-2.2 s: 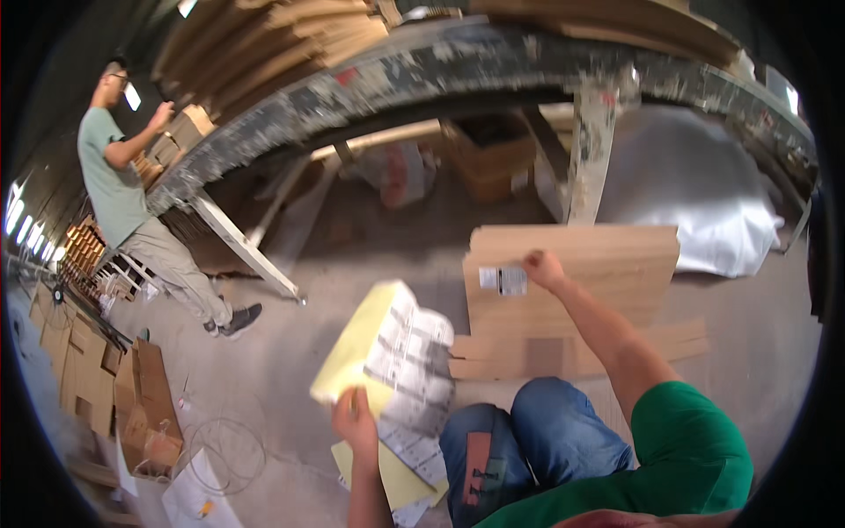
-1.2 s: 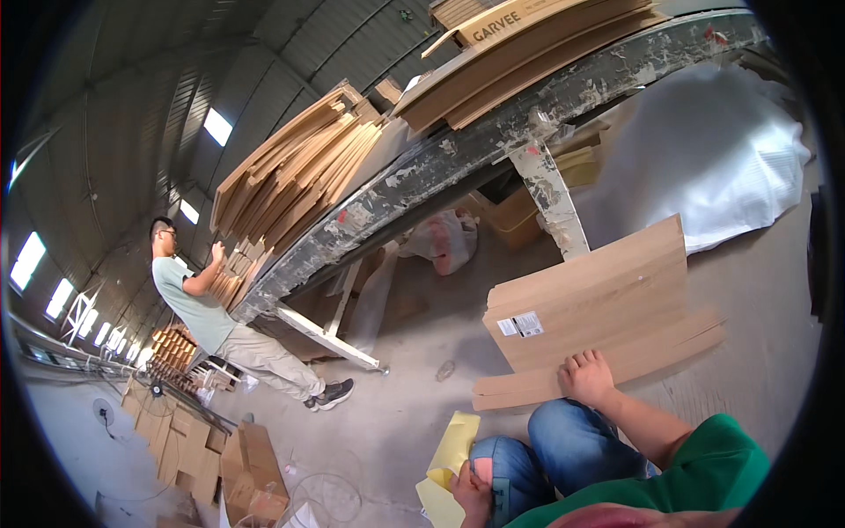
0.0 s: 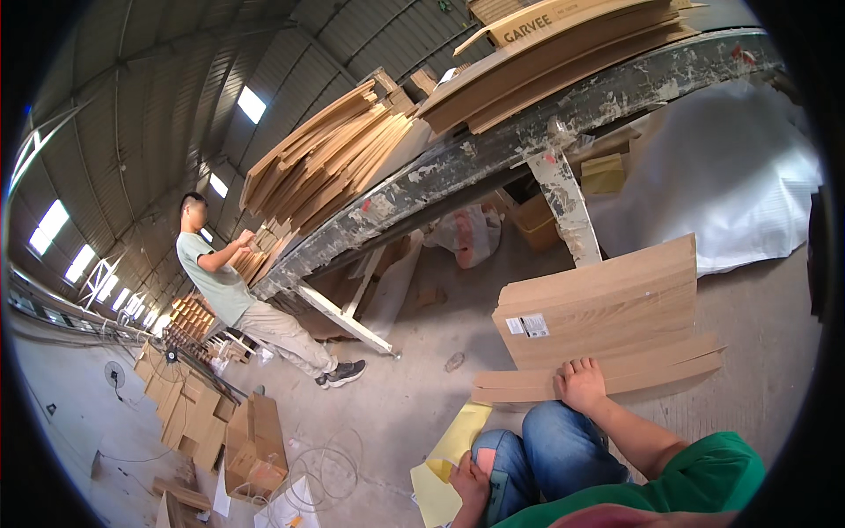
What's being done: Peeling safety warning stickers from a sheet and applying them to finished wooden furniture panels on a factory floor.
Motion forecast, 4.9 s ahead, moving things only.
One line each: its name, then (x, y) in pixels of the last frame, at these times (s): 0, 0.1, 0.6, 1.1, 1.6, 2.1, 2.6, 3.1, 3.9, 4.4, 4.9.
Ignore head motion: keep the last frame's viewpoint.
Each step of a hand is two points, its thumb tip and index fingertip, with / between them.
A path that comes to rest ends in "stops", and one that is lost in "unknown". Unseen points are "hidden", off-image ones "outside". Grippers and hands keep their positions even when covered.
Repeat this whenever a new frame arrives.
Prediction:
yellow-backed warning sticker sheet: (457, 438) (457, 437) (458, 437) (459, 436) (464, 432) (459, 432) (457, 431) (457, 428) (450, 406) (469, 410) (476, 402)

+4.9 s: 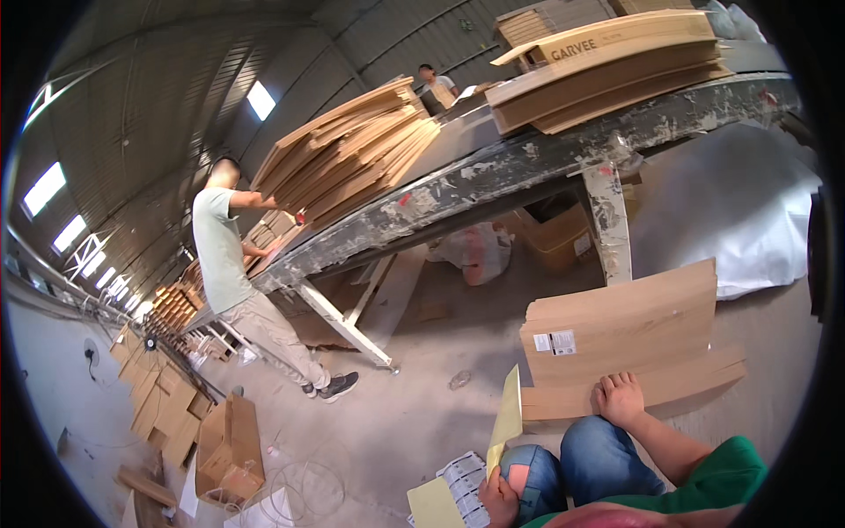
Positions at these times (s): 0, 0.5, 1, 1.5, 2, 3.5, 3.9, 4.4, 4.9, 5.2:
yellow-backed warning sticker sheet: (506, 420) (498, 426) (475, 438) (490, 457) (482, 460) (461, 466) (492, 463) stops
left hand: (504, 480)/(502, 469) (504, 477)/(502, 469) (505, 480)/(502, 470) (501, 481)/(496, 472) (484, 482)/(472, 473) (466, 493)/(454, 485) (503, 482)/(496, 476) stops
right hand: (600, 392)/(605, 383) (600, 392)/(606, 384) (601, 391)/(606, 380) (570, 397)/(575, 371) (386, 339)/(390, 361) (624, 278)/(603, 281) (574, 433)/(572, 423) (569, 450)/(569, 444) (569, 449)/(569, 443) (626, 373)/(618, 368)

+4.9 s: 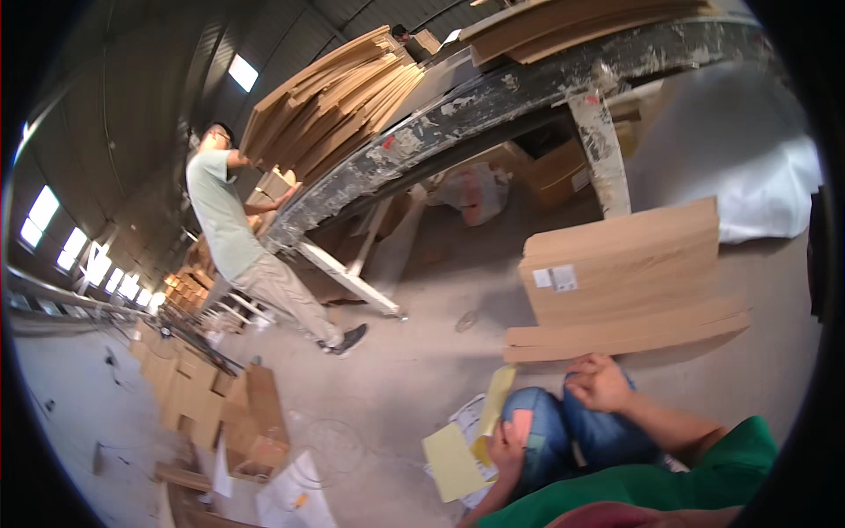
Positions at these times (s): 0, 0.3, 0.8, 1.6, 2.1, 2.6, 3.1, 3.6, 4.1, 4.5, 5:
yellow-backed warning sticker sheet: (495, 407) (495, 407) (494, 406) (500, 400) (495, 406) (497, 405) (497, 404) (442, 408) (429, 372) (431, 376) (458, 398)
white warning sticker: hidden hidden hidden hidden hidden hidden hidden hidden (430, 369) (434, 369) (445, 384)
left hand: (510, 426)/(503, 418) (509, 427)/(503, 420) (509, 426)/(504, 419) (508, 425)/(503, 418) (508, 425)/(501, 418) (507, 425)/(503, 418) (510, 426)/(504, 418) (416, 419)/(408, 410) (396, 373)/(387, 357) (377, 368)/(367, 344) (410, 369)/(411, 363)
right hand: (573, 389)/(572, 383) (627, 309)/(618, 304) (618, 244)/(591, 256) (556, 352)/(555, 353) (558, 351)/(557, 355) (559, 352)/(558, 357) (561, 352)/(560, 356) (552, 349)/(558, 356) (443, 354)/(430, 326) (434, 360)/(435, 353) (429, 369)/(420, 357)

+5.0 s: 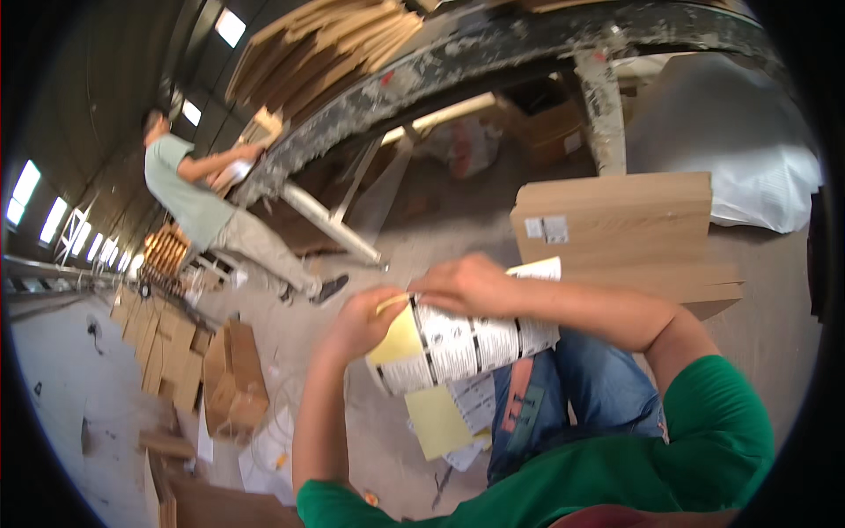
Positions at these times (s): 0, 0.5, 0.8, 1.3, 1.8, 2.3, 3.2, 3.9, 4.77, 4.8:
yellow-backed warning sticker sheet: (456, 337) (465, 334) (476, 348) (497, 369) (496, 390) (462, 390) (410, 438) (369, 352) (446, 293) (449, 298)
white warning sticker: (442, 321) (453, 333) (457, 347) (477, 365) (481, 374) (503, 365) (615, 314) (631, 254) (601, 255) (601, 258)
left hand: (404, 304)/(405, 299) (410, 311)/(418, 316) (419, 316)/(423, 325) (457, 336)/(454, 345) (468, 342)/(450, 359) (424, 339)/(411, 346) (388, 405)/(375, 396) (345, 332)/(339, 336) (433, 284)/(438, 278) (432, 288)/(437, 282)
right hand: (427, 303)/(417, 290) (442, 317)/(432, 306) (452, 338)/(441, 325) (483, 362)/(469, 349) (486, 386)/(471, 377) (520, 353)/(512, 338) (622, 305)/(625, 289) (636, 247)/(635, 233) (593, 232)/(589, 205) (594, 233)/(588, 206)

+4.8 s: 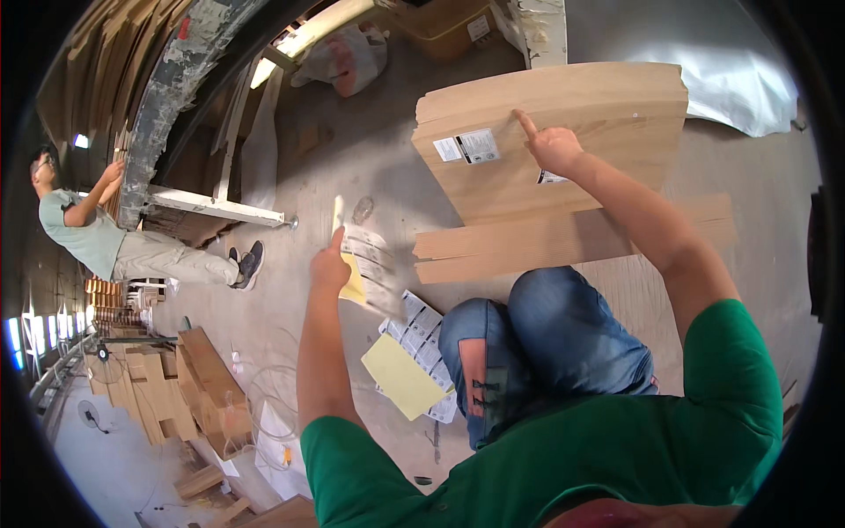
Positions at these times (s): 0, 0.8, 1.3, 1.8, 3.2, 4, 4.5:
yellow-backed warning sticker sheet: (364, 261) (422, 175) (422, 177) (404, 178) (373, 357) (365, 354) (379, 346)
white warning sticker: (549, 176) (553, 181) (554, 178) (555, 193) (576, 174) (588, 181) (578, 182)
light oak furniture panel: (551, 153) (551, 153) (551, 152) (563, 174) (574, 215) stops
left hand: (341, 258)/(345, 247) (411, 147)/(408, 161) (416, 145)/(415, 157) (404, 176)/(392, 183) (337, 352)/(329, 352) (332, 371)/(330, 369) (339, 356)/(338, 352)
right hand: (534, 144)/(520, 108) (553, 161)/(524, 115) (547, 151)/(521, 112) (530, 173)/(522, 144) (574, 167)/(573, 148) (589, 173)/(585, 159) (578, 174)/(577, 153)

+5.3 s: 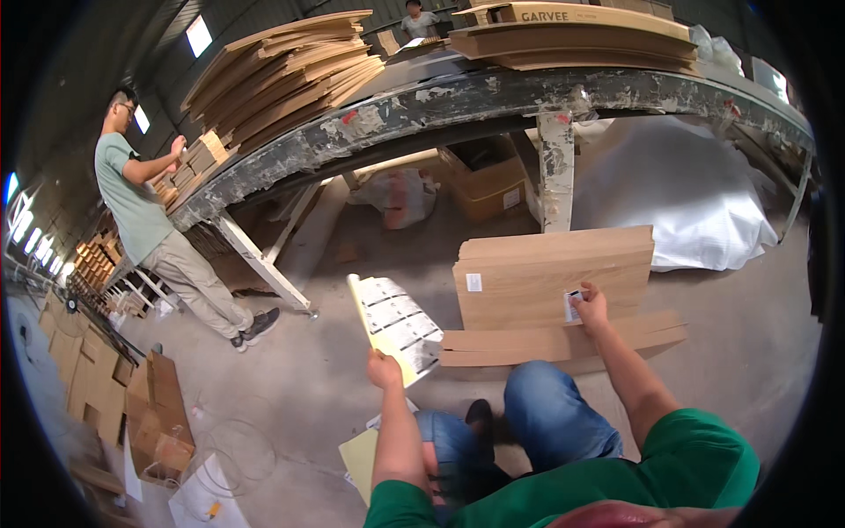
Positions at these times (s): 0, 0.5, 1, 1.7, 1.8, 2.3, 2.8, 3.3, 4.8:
yellow-backed warning sticker sheet: (396, 330) (386, 337) (397, 331) (437, 293) (448, 287) (453, 303) (437, 299) (390, 342) (397, 380)
white warning sticker: (573, 305) (572, 309) (567, 305) (495, 291) (495, 290) (494, 287) (498, 280) (496, 286) hidden
left hand: (381, 352)/(381, 352) (380, 355)/(379, 353) (363, 349)/(363, 349) (448, 315)/(449, 312) (462, 318)/(463, 315) (464, 319)/(474, 314) (446, 318)/(447, 318) (355, 357)/(352, 357) (345, 342)/(343, 341)
right hand: (572, 301)/(581, 284) (571, 304)/(580, 285) (564, 300)/(569, 280) (497, 283)/(489, 274) (497, 284)/(488, 274) (491, 288)/(483, 275) (485, 285)/(485, 285) (518, 306)/(520, 309) (499, 298)/(490, 275)

